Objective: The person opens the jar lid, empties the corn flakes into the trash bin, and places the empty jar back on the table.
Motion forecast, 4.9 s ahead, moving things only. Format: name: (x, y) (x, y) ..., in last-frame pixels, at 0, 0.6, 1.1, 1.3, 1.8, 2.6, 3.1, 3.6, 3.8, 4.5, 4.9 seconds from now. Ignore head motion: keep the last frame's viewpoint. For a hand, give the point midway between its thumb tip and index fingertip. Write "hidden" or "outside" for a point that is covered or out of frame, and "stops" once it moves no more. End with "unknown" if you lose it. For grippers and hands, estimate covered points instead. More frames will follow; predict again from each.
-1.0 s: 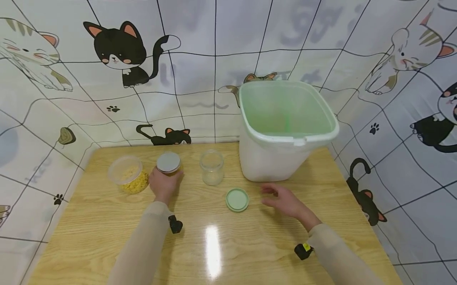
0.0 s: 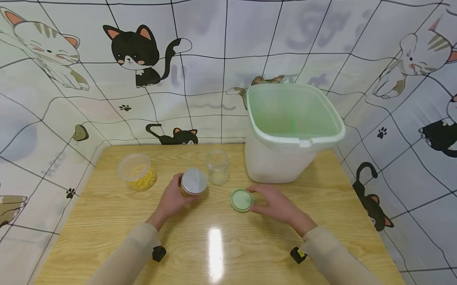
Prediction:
small clear corn flake jar: (191, 186) (206, 197) (218, 199) (219, 198) (221, 201) stops
silver metal jar lid: (194, 180) (212, 193) (224, 194) (226, 194) (228, 197) (230, 202) stops
left hand: (195, 186) (212, 197) (226, 199) (229, 199) (231, 201) stops
right hand: (251, 199) (236, 198) (223, 194) (225, 192) (226, 197) (227, 205) (227, 205) (229, 197) (227, 203) (227, 200) (226, 205)

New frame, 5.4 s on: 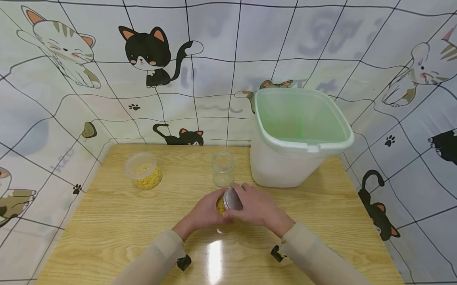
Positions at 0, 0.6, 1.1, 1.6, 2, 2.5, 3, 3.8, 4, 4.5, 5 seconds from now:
small clear corn flake jar: (226, 204) (226, 206) (225, 206) (225, 205) (223, 203) (223, 202) (222, 201) (222, 202) (220, 201) (222, 191) (225, 175)
silver metal jar lid: (233, 200) (235, 203) (236, 203) (242, 201) (253, 200) (268, 200) (272, 202) stops
left hand: (237, 206) (236, 207) (235, 207) (232, 206) (228, 205) (227, 205) (226, 204) (226, 203) (226, 204) (226, 193) (230, 179)
right hand: (231, 200) (232, 210) (233, 208) (239, 205) (250, 200) (265, 200) (273, 201) (279, 204) (293, 201) (341, 170) (355, 125)

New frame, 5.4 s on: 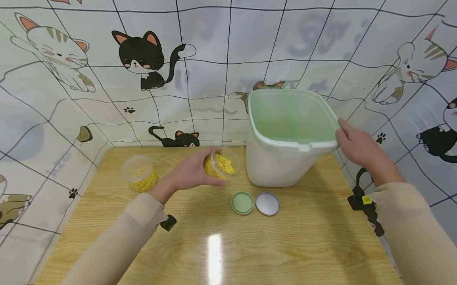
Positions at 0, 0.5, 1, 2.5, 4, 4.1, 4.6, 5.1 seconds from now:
small clear corn flake jar: (222, 163) (225, 141) (228, 127) (244, 100) (254, 102) (255, 102) (256, 103) (259, 103)
left hand: (227, 166) (230, 146) (233, 129) (245, 98) (254, 97) stops

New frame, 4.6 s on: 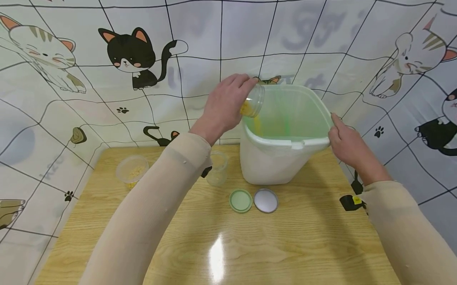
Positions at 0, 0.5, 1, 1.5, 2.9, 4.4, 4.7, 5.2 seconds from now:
small clear corn flake jar: (251, 100) (253, 100) (257, 97) (257, 96) (254, 96) (211, 103) (193, 114) (181, 147)
left hand: (249, 94) (251, 93) (252, 89) (252, 88) (249, 87) (211, 102) (194, 115) (184, 146)

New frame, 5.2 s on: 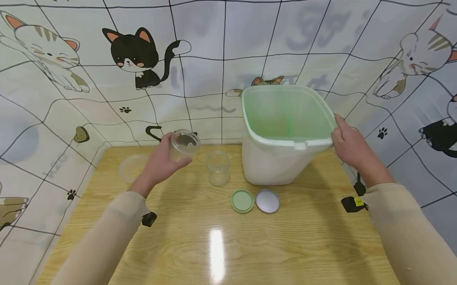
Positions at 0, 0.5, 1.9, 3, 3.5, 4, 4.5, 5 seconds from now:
small clear corn flake jar: (184, 146) (187, 165) (193, 176) stops
left hand: (186, 146) (190, 166) (193, 177) (168, 186) (154, 193) (138, 193) (138, 186) (141, 179)

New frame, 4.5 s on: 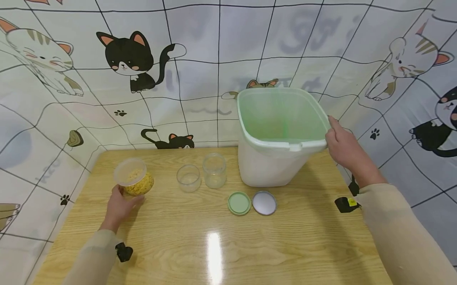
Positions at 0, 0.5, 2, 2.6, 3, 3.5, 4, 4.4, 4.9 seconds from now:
round lidded plastic tub of corn flakes: (134, 177) (134, 176) (133, 175) (141, 170) (159, 169) (178, 174) (192, 185) (198, 188) (199, 190)
left hand: (133, 190) (136, 183) (136, 180) (142, 176) (159, 175) (178, 179) (193, 189) (197, 192) (199, 194)
right hand: (334, 120) (334, 119) (334, 120) (333, 120) (334, 120) (334, 120) (335, 120) (351, 129) (320, 174)

